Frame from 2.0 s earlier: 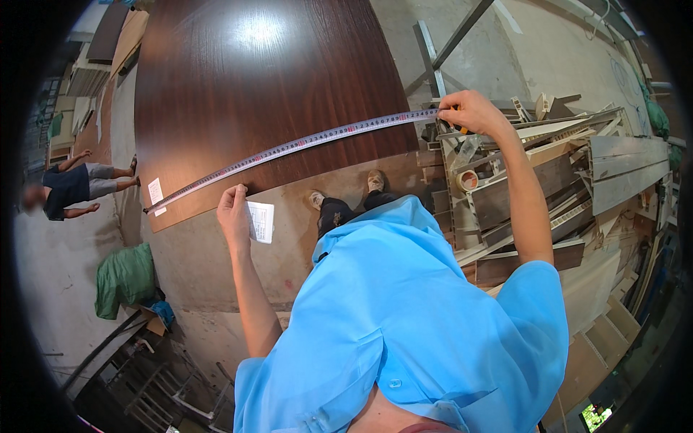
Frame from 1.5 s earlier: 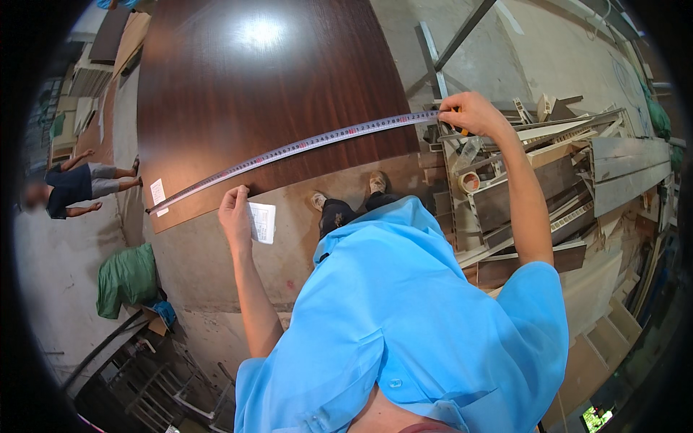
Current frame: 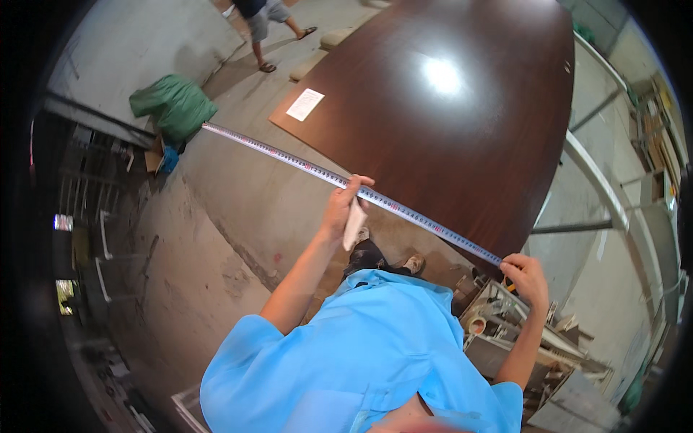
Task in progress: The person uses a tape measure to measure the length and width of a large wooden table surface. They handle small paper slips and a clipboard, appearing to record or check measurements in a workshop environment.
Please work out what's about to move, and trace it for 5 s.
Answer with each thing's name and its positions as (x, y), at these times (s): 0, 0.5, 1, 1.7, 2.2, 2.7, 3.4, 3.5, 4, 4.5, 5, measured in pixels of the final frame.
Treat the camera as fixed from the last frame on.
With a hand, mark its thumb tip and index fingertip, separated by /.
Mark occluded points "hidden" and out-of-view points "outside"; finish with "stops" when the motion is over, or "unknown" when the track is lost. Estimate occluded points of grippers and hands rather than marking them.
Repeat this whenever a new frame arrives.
yellow and black tape measure: (512, 279) (430, 256) (391, 269) (393, 252) (329, 371) (472, 218) (542, 124) (540, 152) (457, 304) (445, 297) (445, 297)
small white paper slip: (354, 224) (257, 194) (254, 138) (409, 204) (519, 112) (467, 144) (404, 166) (405, 162) (410, 154) (416, 163) (415, 165)
left hand: (358, 178)/(372, 185) (241, 157)/(254, 165) (246, 106)/(256, 115) (447, 184)/(438, 191) (523, 92)/(519, 98) (487, 109)/(481, 120) (431, 150)/(441, 141) (428, 148)/(441, 139) (427, 140)/(439, 130) (431, 153)/(443, 146) (431, 154)/(442, 148)
right hand: (505, 266)/(505, 268) (418, 268)/(418, 251) (382, 266)/(385, 262) (403, 243)/(401, 238) (349, 366)/(350, 355) (490, 205)/(479, 205) (548, 107)/(543, 119) (547, 133)/(541, 146) (460, 287)/(464, 291) (444, 281)/(455, 288) (444, 282)/(455, 289)

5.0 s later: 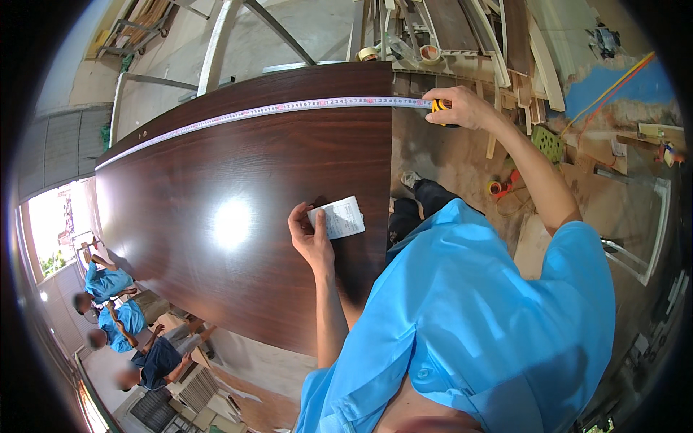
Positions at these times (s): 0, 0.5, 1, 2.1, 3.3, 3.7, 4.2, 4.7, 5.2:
yellow and black tape measure: (443, 109) (440, 112) (478, 229) (496, 362) (510, 384) (541, 386) (584, 363) (605, 353) (628, 318)
small white paper slip: (340, 219) (325, 189) (219, 216) (468, 330) (498, 364) (549, 376) (592, 351) (619, 335) (643, 294)
left hand: (321, 211)/(306, 203) (299, 196)/(294, 183) (187, 192)/(197, 176) (469, 311)/(475, 312) (514, 357)/(512, 355) (561, 373)/(564, 371) (598, 347)/(592, 348) (621, 336)/(619, 334) (644, 294)/(644, 291)
right hand: (431, 119)/(428, 103) (426, 118)/(424, 113) (471, 231)/(457, 227) (500, 360)/(491, 349) (519, 381)/(517, 375) (553, 381)/(547, 371) (591, 359)/(588, 356) (608, 354)/(608, 349) (631, 316)/(629, 316)

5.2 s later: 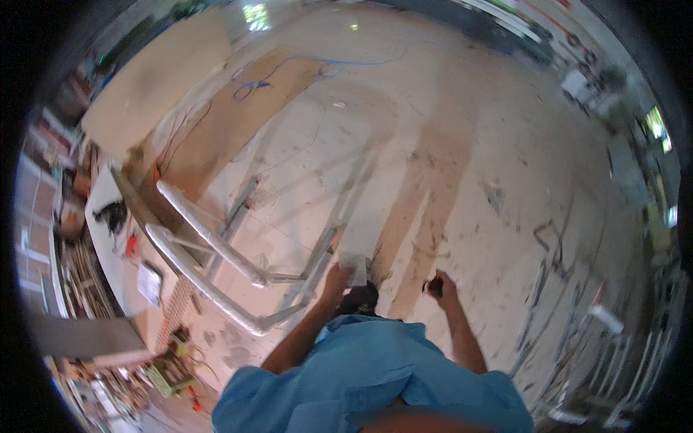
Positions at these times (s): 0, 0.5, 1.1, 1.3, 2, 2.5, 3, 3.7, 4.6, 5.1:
yellow and black tape measure: (434, 287) (361, 248) (277, 200) (249, 262) (280, 173) (275, 103) (240, 82) (154, 136) (147, 252) (143, 254)
small white paper slip: (353, 270) (293, 164) (282, 298) (274, 353) (270, 203) (249, 129) (240, 84) (157, 164) (164, 266) (168, 298)
left hand: (350, 268)/(351, 259) (296, 169)/(292, 172) (286, 306)/(286, 303) (280, 356)/(274, 358) (275, 200)/(274, 201) (266, 116)/(285, 108) (236, 93)/(243, 85) (158, 159)/(160, 165) (164, 268)/(164, 272) (167, 297)/(169, 303)
right hand: (439, 271)/(436, 279) (414, 213)/(418, 218) (266, 194)/(272, 196) (245, 257)/(243, 256) (274, 164)/(272, 178) (274, 110)/(269, 103) (244, 87)/(232, 81) (163, 135)/(155, 140) (152, 250)/(147, 253) (148, 265)/(143, 267)

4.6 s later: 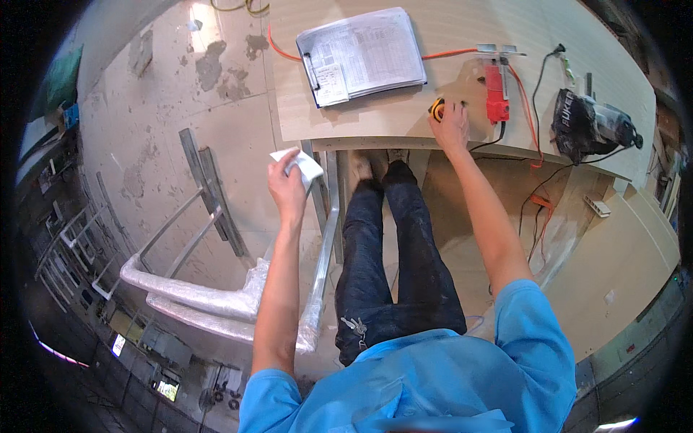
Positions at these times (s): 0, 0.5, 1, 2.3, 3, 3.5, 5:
small white paper slip: (300, 167) (282, 89) (314, 64) (293, 76) stops
left hand: (294, 167)/(296, 152) (285, 90)/(278, 81) (335, 79)/(320, 70) (314, 85)/(286, 75) (319, 83)/(286, 75) stops
right hand: (431, 117)/(445, 104) (409, 88)/(429, 72) (373, 89)/(390, 61) (409, 68)/(412, 74) stops

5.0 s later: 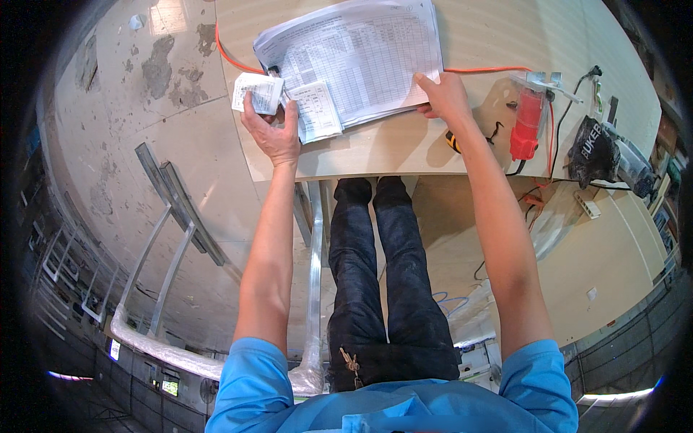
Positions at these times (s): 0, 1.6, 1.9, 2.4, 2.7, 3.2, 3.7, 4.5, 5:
small white paper slip: (258, 93) (259, 97) (259, 93) (259, 93) (259, 93) (257, 93) (262, 127) (380, 276) (377, 270)
left hand: (296, 101)/(248, 92) (296, 103)/(248, 94) (296, 101)/(247, 92) (295, 101)/(248, 91) (295, 100)/(247, 91) (295, 100)/(247, 92) (270, 140)/(255, 132) (377, 271)/(380, 266) (375, 268)/(377, 261)
right hand: (416, 76)/(421, 83) (416, 77)/(422, 86) (416, 75)/(422, 84) (416, 75)/(422, 86) (416, 74)/(421, 85) (416, 74)/(420, 84) (446, 133)/(471, 115) (437, 133)/(459, 114) (438, 132)/(460, 113)

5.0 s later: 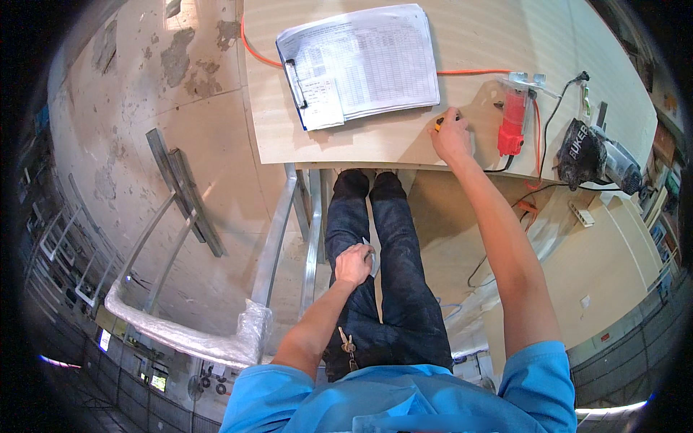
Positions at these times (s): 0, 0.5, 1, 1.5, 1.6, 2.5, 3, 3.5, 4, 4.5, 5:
yellow and black tape measure: (443, 122) (443, 123) (443, 123) (443, 123) (443, 123) (443, 125) (442, 123) (433, 172) (426, 241) (360, 323) (307, 374)
small white paper slip: (371, 259) (372, 259) (371, 259) (371, 258) (371, 258) (370, 256) (369, 253) (379, 271) (388, 317) (341, 382) hidden
left hand: (369, 256)/(371, 251) (369, 257)/(371, 251) (368, 256)/(370, 251) (366, 255)/(370, 250) (366, 256)/(369, 250) (365, 253)/(367, 248) (367, 252)/(369, 246) (378, 272)/(373, 262) (386, 321)/(374, 307) (341, 385)/(332, 379) outside
right hand: (432, 129)/(452, 113) (432, 130)/(452, 113) (432, 130)/(453, 114) (432, 131)/(452, 115) (432, 131)/(452, 115) (433, 133)/(453, 115) (431, 129)/(452, 114) (420, 178)/(440, 155) (423, 246)/(425, 220) (353, 319)/(349, 301) (312, 371)/(302, 360)

